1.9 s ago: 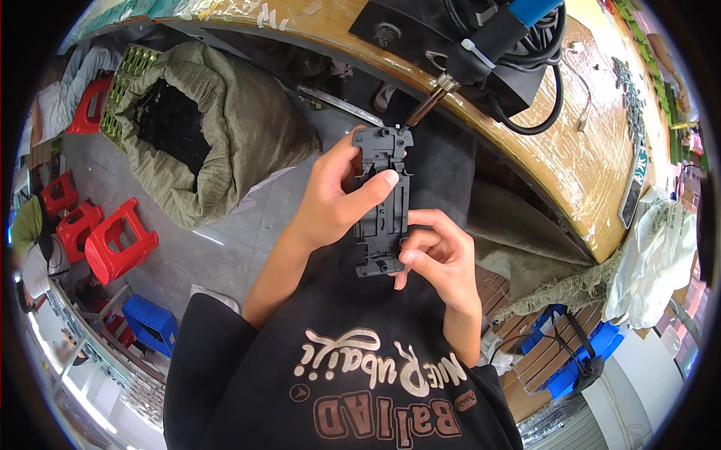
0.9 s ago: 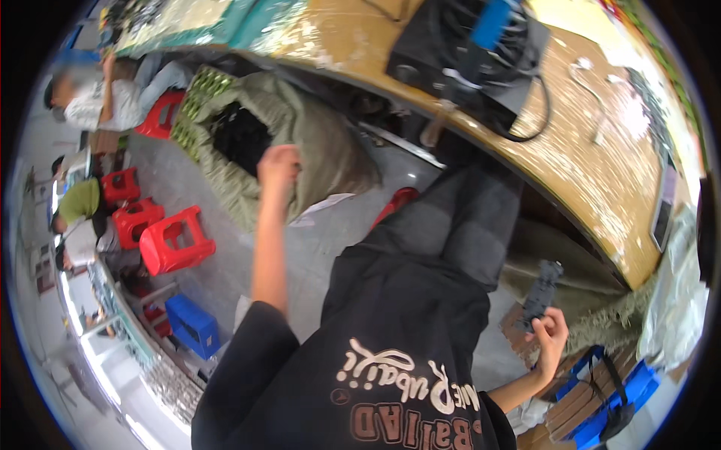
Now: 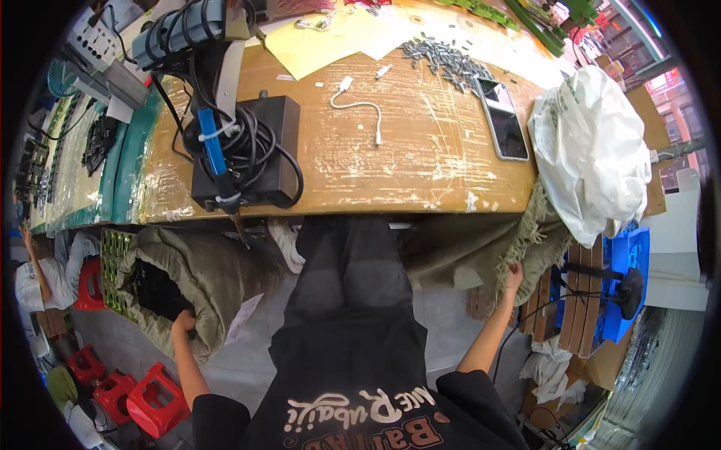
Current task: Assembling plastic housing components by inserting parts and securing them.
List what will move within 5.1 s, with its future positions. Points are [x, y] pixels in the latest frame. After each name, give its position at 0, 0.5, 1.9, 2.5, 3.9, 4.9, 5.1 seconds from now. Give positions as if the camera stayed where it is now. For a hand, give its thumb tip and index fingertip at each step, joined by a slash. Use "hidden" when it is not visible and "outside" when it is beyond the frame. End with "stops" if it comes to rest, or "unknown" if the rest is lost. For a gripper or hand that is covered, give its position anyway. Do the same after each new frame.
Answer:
black plastic housing: hidden hidden [323, 313] [302, 313] [289, 325] [289, 329] [292, 314]
small metal pin: hidden hidden [382, 259] [360, 285] [324, 312] [297, 271] [294, 265]
left hand: [197, 321]/[192, 312] [185, 316]/[181, 313] [315, 299]/[336, 276] [299, 311]/[316, 293] [220, 354]/[259, 381] [293, 309]/[313, 285] [289, 294]/[289, 272]
right hand: [510, 262]/[511, 258] [493, 144]/[498, 135] [396, 256]/[392, 246] [367, 287]/[364, 276] [332, 318]/[339, 300] [318, 291]/[313, 285] [313, 285]/[309, 270]

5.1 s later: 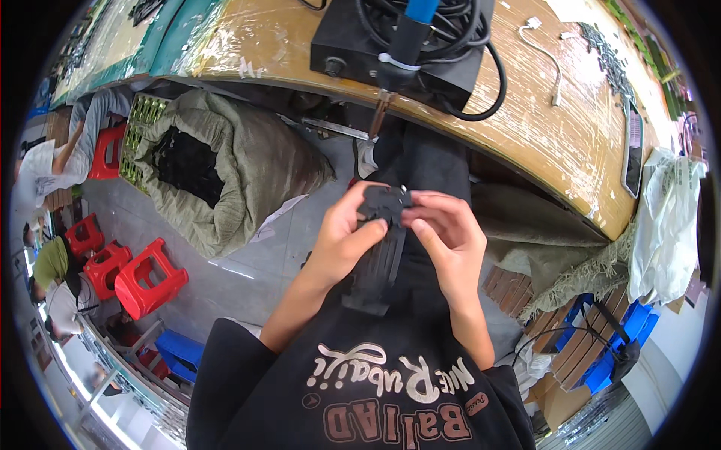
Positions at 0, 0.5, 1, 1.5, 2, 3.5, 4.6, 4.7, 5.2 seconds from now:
black plastic housing: [377, 250] [369, 213] [368, 213] [365, 204] [365, 202] [365, 200] [389, 226] [408, 220] [602, 295]
small metal pin: [403, 189] [374, 142] [374, 141] [370, 137] [369, 132] [366, 132] hidden hidden hidden
left hand: [382, 223]/[391, 195] [366, 187]/[365, 161] [365, 183]/[362, 158] [363, 179]/[358, 151] [364, 176]/[358, 147] [362, 176]/[354, 144] [392, 217]/[386, 184] [353, 198]/[355, 171] [213, 184]/[195, 171]
right hand: [419, 223]/[421, 202] [396, 254]/[392, 226] [397, 254]/[392, 223] [385, 256]/[388, 215] unknown

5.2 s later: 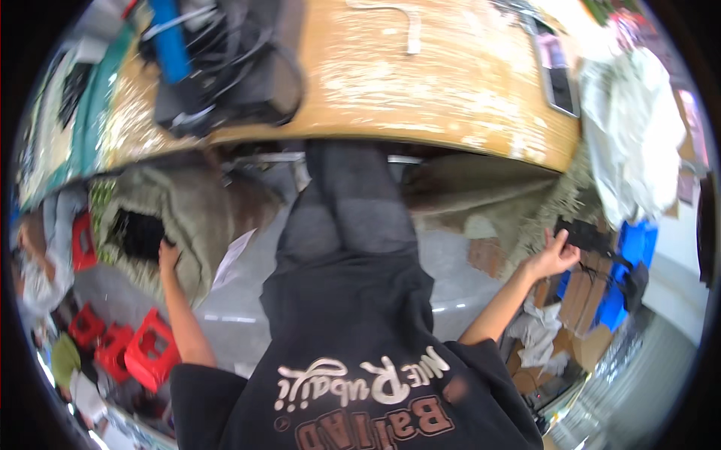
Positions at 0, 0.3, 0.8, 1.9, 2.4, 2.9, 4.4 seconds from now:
black plastic housing: hidden hidden hidden [140, 265] [295, 284] [327, 288] [308, 262]
small metal pin: hidden hidden hidden hidden [477, 118] [363, 253] [320, 201]
left hand: [177, 241]/[159, 234] [183, 230]/[173, 221] [166, 235]/[158, 239] [126, 258]/[121, 249] [275, 255]/[322, 244] [334, 241]/[376, 281] [311, 243]/[322, 217]
right hand: [564, 233]/[570, 241] [531, 230]/[540, 226] [590, 177]/[603, 176] [521, 76]/[519, 66] [482, 128]/[495, 116] [373, 254]/[381, 241] [333, 214]/[325, 201]

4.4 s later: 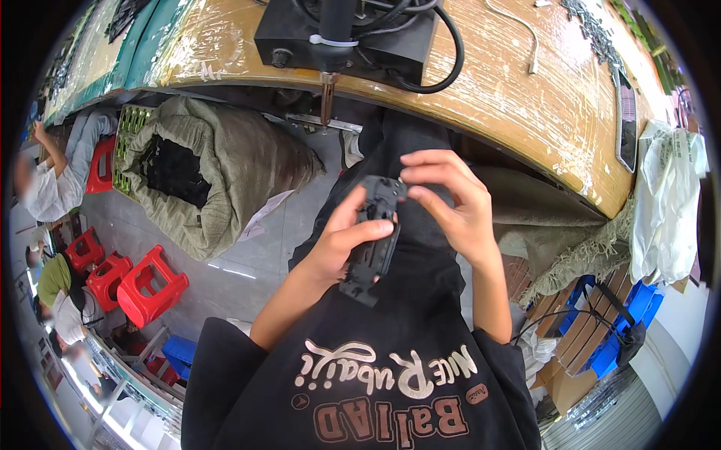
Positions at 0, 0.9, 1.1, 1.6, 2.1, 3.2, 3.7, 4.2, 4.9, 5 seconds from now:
black plastic housing: [373, 241] [340, 198] [340, 197] [339, 191] [338, 188] [374, 215] [582, 270] hidden hidden hidden
small metal pin: [401, 181] [334, 130] [335, 129] [335, 126] [332, 121] [370, 161] hidden hidden hidden hidden
left hand: [384, 222]/[396, 198] [349, 176]/[335, 157] [348, 175]/[336, 155] [346, 173]/[334, 153] [346, 167]/[333, 146] [384, 202]/[373, 158] [199, 168]/[202, 159] [205, 184]/[195, 176] [191, 188]/[184, 177] [178, 190]/[172, 180]
right hand: [413, 198]/[411, 184] [378, 245]/[372, 213] [379, 244]/[374, 211] [373, 244]/[369, 207] [372, 243]/[369, 203] [399, 258]/[398, 229] [555, 278]/[569, 271] [568, 256]/[579, 255] [594, 65]/[598, 62] [597, 67]/[597, 66]

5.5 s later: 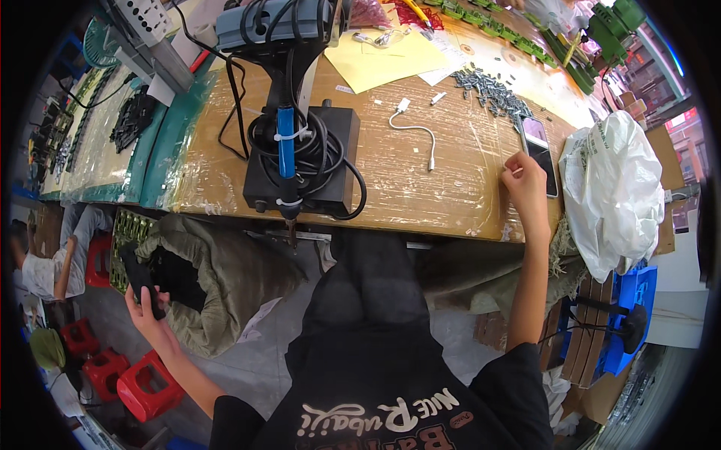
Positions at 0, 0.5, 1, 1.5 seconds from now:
black plastic housing: [141, 281] [371, 299] [359, 299] [374, 303]
small metal pin: hidden hidden [510, 203] [482, 232]
left hand: [143, 290]/[139, 280] [371, 329]/[373, 292] [373, 325]/[388, 304] [384, 313]/[388, 294]
right hand: [511, 172]/[513, 168] [506, 188]/[510, 185] [512, 201]/[523, 206] [491, 228]/[491, 222]

